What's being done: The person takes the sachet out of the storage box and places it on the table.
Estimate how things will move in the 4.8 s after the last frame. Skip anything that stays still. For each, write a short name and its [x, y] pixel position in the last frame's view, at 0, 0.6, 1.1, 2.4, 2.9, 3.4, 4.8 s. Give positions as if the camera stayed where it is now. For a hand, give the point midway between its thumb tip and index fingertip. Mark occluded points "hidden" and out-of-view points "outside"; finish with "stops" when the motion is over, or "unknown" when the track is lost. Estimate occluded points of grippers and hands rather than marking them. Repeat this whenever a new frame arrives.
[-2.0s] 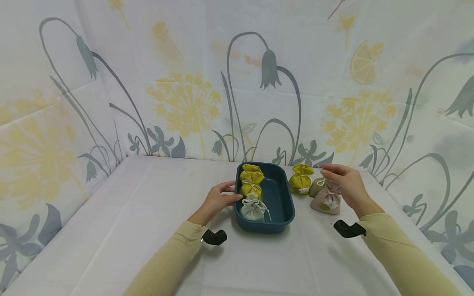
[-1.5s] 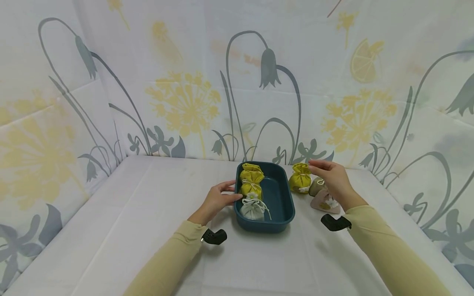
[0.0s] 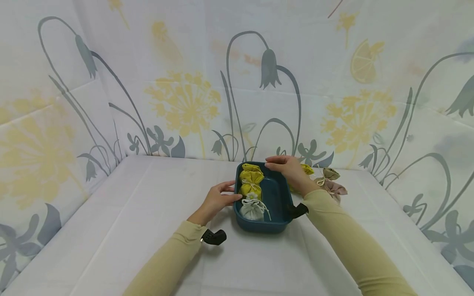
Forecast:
yellow sachet with white flower: [251, 188] [251, 188] [250, 187] [262, 180] [274, 179] [293, 179] [305, 189]
right hand: [267, 162] [257, 172] [255, 177] [270, 163] [284, 160] [302, 160] [314, 173]

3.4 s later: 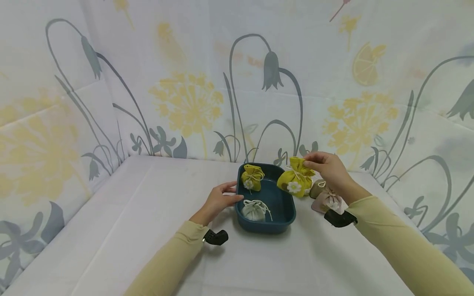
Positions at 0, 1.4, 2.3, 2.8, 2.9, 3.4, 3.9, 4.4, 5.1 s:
yellow sachet with white flower: [295, 180] [307, 189] [304, 194] stops
right hand: [304, 162] [316, 174] [311, 177] [310, 174] [308, 174] [302, 177] [292, 181] [282, 186] [265, 196]

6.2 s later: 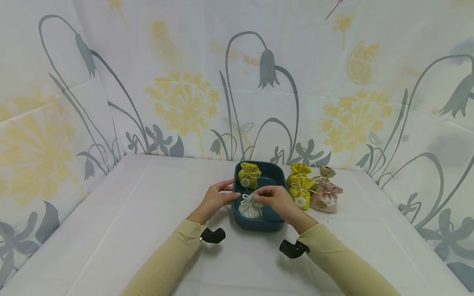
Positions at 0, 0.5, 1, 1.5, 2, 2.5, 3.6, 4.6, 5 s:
pale grey-white sachet: [250, 206] [251, 204] [257, 202] [266, 201] [280, 205] [303, 206] [328, 210] [326, 220] [326, 220]
right hand: [255, 195] [257, 189] [265, 184] [275, 182] [292, 186] [313, 185] [336, 192] [338, 186] [332, 182]

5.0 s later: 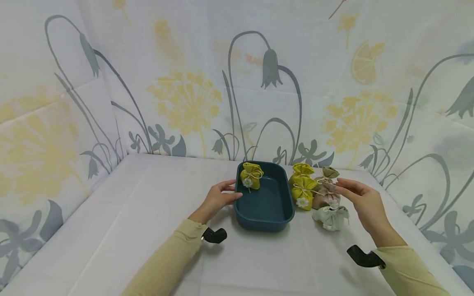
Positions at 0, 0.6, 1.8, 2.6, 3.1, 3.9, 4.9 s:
yellow sachet with white flower: [251, 175] [251, 175] [251, 175] [251, 175] [250, 176] [252, 179] [268, 184]
right hand: [335, 182] [317, 179] [284, 164] [261, 161] [257, 166] [259, 166] [279, 167]

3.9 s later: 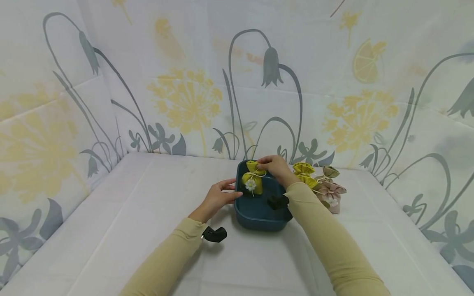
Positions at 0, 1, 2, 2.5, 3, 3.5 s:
yellow sachet with white flower: [253, 178] [269, 183] [309, 197] [313, 200] [314, 205] [308, 205]
right hand: [259, 165] [279, 166] [321, 180] [330, 185] [325, 188] [315, 188]

